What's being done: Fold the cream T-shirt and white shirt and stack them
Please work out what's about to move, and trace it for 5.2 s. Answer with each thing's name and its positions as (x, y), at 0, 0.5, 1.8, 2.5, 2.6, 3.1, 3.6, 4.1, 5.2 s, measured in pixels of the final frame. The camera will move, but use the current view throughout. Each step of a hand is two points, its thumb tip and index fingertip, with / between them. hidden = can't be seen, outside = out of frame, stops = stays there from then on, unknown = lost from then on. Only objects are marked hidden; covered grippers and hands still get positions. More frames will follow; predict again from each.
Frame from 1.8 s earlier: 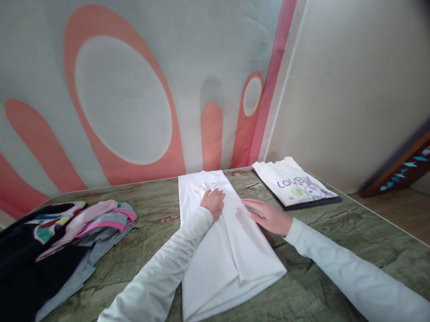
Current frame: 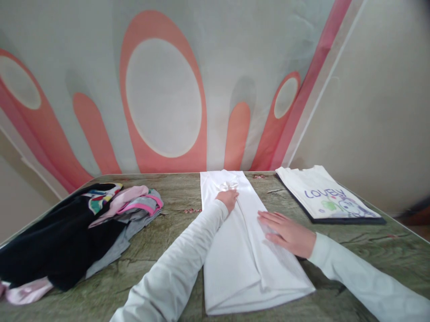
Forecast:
left hand: (236, 197)/(239, 196) (227, 203)/(233, 203) (228, 199)/(230, 199) (228, 202)/(229, 202) (227, 203)/(229, 203) (233, 201)/(234, 201) (232, 203)/(233, 204) (225, 258)/(221, 252) outside
right hand: (268, 236)/(258, 220) (243, 251)/(238, 236) (246, 253)/(241, 257) (247, 259)/(241, 262) (248, 263)/(242, 266) (248, 270)/(243, 273) (251, 274)/(244, 277) (253, 267)/(250, 275) (241, 227)/(236, 222)

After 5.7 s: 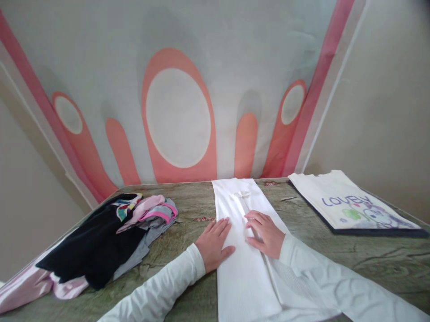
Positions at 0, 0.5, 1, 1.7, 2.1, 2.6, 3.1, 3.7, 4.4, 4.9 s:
white shirt: (243, 241) (244, 237) (248, 235) (243, 232) (242, 231) (241, 229) (244, 228) (247, 229) (249, 230) (251, 235)
left hand: (234, 248)/(234, 226) (239, 307)/(235, 258) (220, 228)/(221, 217) (222, 232)/(223, 217) (225, 216)/(223, 203) (228, 216)/(224, 202) (221, 191)/(219, 183) (235, 196)/(232, 187) (245, 206)/(245, 196) (236, 197)/(236, 190)
right hand: (249, 240)/(246, 229) (257, 286)/(248, 250) (233, 195)/(233, 193) (223, 183)/(226, 183) (215, 181)/(218, 182) (219, 178)/(218, 177) (225, 202)/(221, 194) (250, 187)/(248, 181) (260, 190)/(258, 182) (254, 202)/(248, 191)

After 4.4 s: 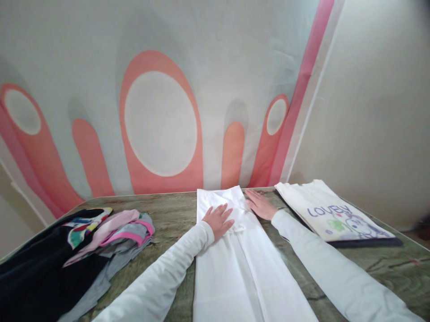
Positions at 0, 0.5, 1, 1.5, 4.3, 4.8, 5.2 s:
white shirt: (236, 249) (238, 255) (243, 274) (244, 287) (230, 229) stops
left hand: (231, 221)/(232, 209) (222, 211)/(223, 203) (215, 270)/(215, 238) outside/(222, 303) (206, 201)/(207, 195) (203, 194)/(204, 190) (225, 213)/(225, 200)
right hand: (247, 202)/(245, 193) (241, 217)/(235, 204) (264, 254)/(251, 231) outside/(272, 279) unknown

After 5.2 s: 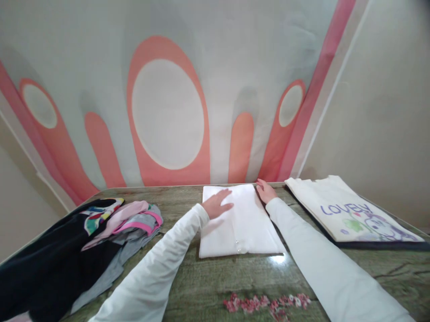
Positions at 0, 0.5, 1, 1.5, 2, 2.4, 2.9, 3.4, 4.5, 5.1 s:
white shirt: (238, 222) (238, 215) (220, 216) (219, 214) (218, 214) (222, 211) stops
left hand: (232, 207)/(232, 194) (224, 246)/(244, 232) (173, 222)/(190, 208) (233, 266)/(234, 239) (215, 262)/(228, 245) (203, 253)/(207, 242) (198, 249)/(204, 239) (199, 256)/(203, 236) (200, 252)/(213, 237) (204, 262)/(215, 246)
right hand: (258, 187)/(256, 180) (275, 209)/(262, 200) (256, 228)/(241, 225) (259, 208)/(254, 200) (255, 201)/(257, 203) (260, 205)/(267, 212) (269, 223)/(261, 212) (267, 217)/(258, 214) (268, 217)/(258, 212) (275, 217)/(261, 210)

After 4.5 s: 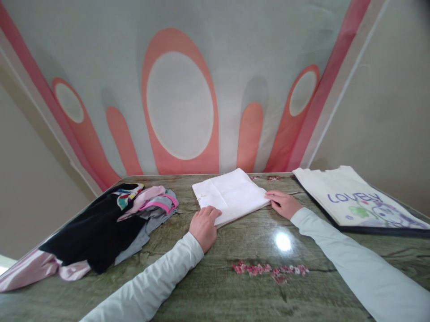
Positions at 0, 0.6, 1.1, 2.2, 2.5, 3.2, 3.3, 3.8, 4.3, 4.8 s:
white shirt: (230, 196) (229, 195) (229, 196) (236, 197) (236, 197) (243, 199) (243, 200) (247, 196) stops
left hand: (211, 227)/(221, 216) (214, 235)/(224, 223) (207, 232)/(216, 227) (207, 218)/(215, 206) (213, 225)/(219, 211) (210, 222)/(214, 206) (210, 223)/(214, 206) (220, 232)/(221, 215) (226, 228)/(223, 211) (227, 226)/(225, 208)
right hand: (273, 202)/(264, 198) (279, 202)/(266, 196) (276, 201)/(263, 196) (229, 255)/(220, 234) (236, 239)/(236, 240) (243, 251)/(235, 222) (247, 250)/(237, 222) (274, 221)/(264, 206) (276, 217)/(268, 203) (278, 211)/(275, 202)

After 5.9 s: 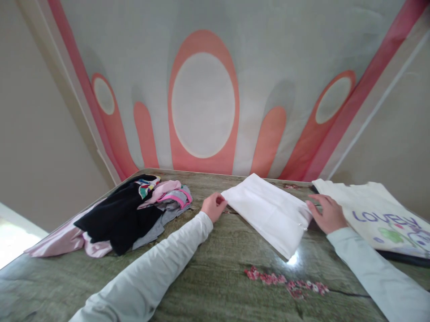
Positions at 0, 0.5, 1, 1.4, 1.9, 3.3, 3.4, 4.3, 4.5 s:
left hand: (228, 204)/(226, 204) (226, 192)/(222, 195) (228, 195)/(225, 196) (231, 189)/(229, 190) (236, 188)/(229, 188) (229, 192)/(225, 184) (229, 195)/(225, 186) (241, 185)/(244, 182) (236, 188)/(240, 187)
right hand: (308, 203)/(308, 197) (267, 231)/(266, 228) (265, 234)/(266, 231) (267, 230)/(270, 233) (266, 238)/(270, 234) (268, 241)/(265, 236) stops

